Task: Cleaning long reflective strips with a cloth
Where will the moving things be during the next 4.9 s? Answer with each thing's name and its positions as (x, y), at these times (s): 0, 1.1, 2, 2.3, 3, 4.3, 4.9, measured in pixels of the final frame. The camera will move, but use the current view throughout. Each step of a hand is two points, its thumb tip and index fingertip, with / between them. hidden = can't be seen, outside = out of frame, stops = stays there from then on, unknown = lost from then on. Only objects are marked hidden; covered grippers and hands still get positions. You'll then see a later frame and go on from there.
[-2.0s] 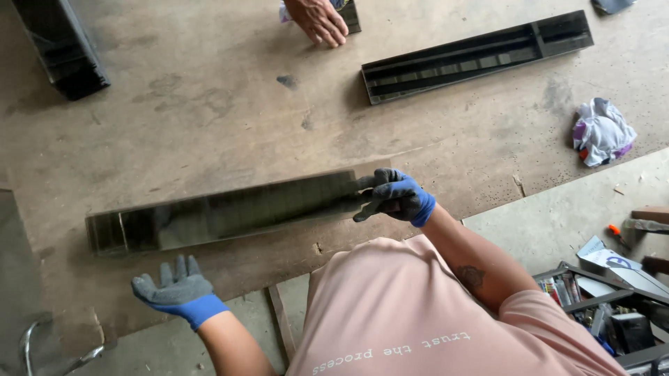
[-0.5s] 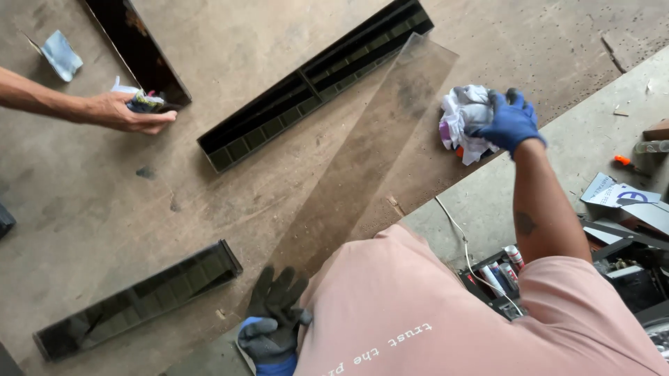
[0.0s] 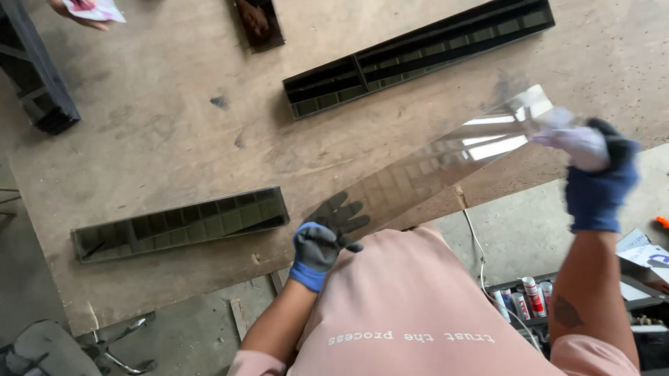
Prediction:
long tinted glass strip: (429, 167) (393, 169) (396, 164) (402, 167) (405, 159) (399, 159) (397, 155)
white and purple cloth: (573, 139) (436, 144) (447, 134) (345, 178) (404, 159) (477, 128) (522, 110)
left hand: (329, 239)/(344, 193) (277, 181)/(324, 180) (281, 183)/(325, 181) (289, 177)/(321, 179) (277, 177)/(320, 177) (278, 173)/(312, 172) (275, 171)/(310, 174)
right hand: (583, 145)/(587, 126) (408, 156)/(414, 140) (431, 144)/(437, 131) (346, 203)/(343, 184) (402, 178)/(386, 167) (466, 137)/(467, 120) (501, 114)/(506, 105)

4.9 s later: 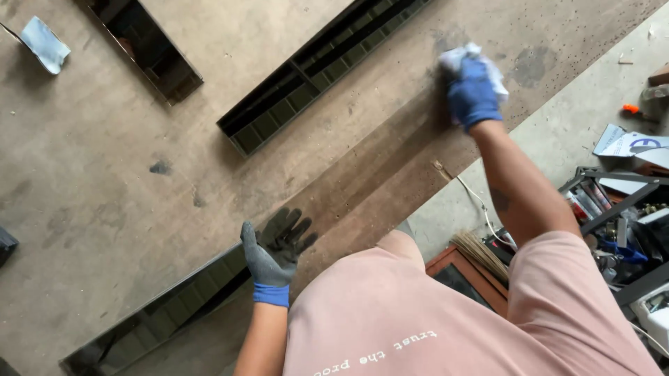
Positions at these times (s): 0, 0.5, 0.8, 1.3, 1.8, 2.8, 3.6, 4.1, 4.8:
long tinted glass strip: (366, 162) (368, 170) (373, 166) (363, 183) (345, 192) (368, 186) (425, 132) (435, 121) (429, 114)
white and purple cloth: (473, 71) (472, 77) (331, 198) (296, 230) (272, 240) (302, 268) (422, 150) (408, 140) (429, 91)
left hand: (248, 230)/(286, 216) (249, 234)/(288, 218) (246, 235)/(276, 219) (236, 247)/(278, 222) (239, 244)/(272, 223) (234, 259)/(284, 224) (298, 255)/(322, 236) (373, 228)/(368, 212) (367, 234)/(363, 242)
right hand: (452, 80)/(453, 69) (452, 83)/(452, 72) (321, 228)/(316, 215) (285, 261)/(278, 253) (271, 275)/(260, 264) (313, 328)/(296, 293) (422, 158)/(415, 155) (411, 155)/(394, 140) (431, 97)/(425, 86)

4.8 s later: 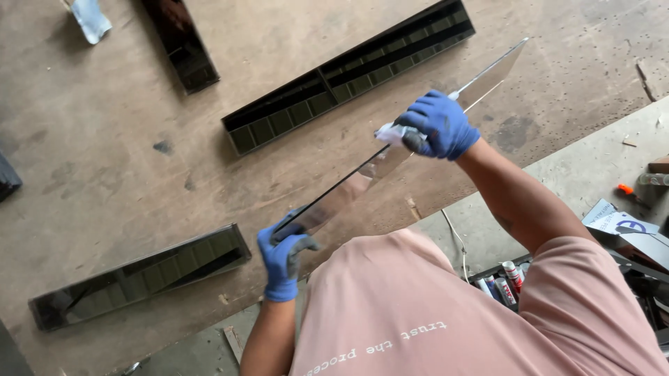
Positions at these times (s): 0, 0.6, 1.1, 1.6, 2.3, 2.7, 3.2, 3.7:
long tinted glass strip: (395, 153) (392, 145) (374, 152) (372, 154) (369, 159) (369, 153) (346, 170) (369, 158)
white and purple cloth: (402, 133) (493, 49) (487, 50) (484, 75) (466, 74) (295, 194) (275, 216) (469, 102)
left hand: (318, 243)/(314, 249) (273, 234)/(301, 232) (290, 241)/(292, 219) (290, 225)/(301, 225) (288, 226)/(302, 220) (239, 222)/(282, 198) (228, 225)/(271, 210) (259, 217)/(290, 208)
right hand: (401, 138)/(401, 127) (499, 29)/(498, 42) (482, 54)/(484, 52) (453, 80)/(474, 64) (430, 84)/(447, 65) (283, 236)/(277, 219) (274, 268)/(258, 241) (454, 108)/(465, 83)

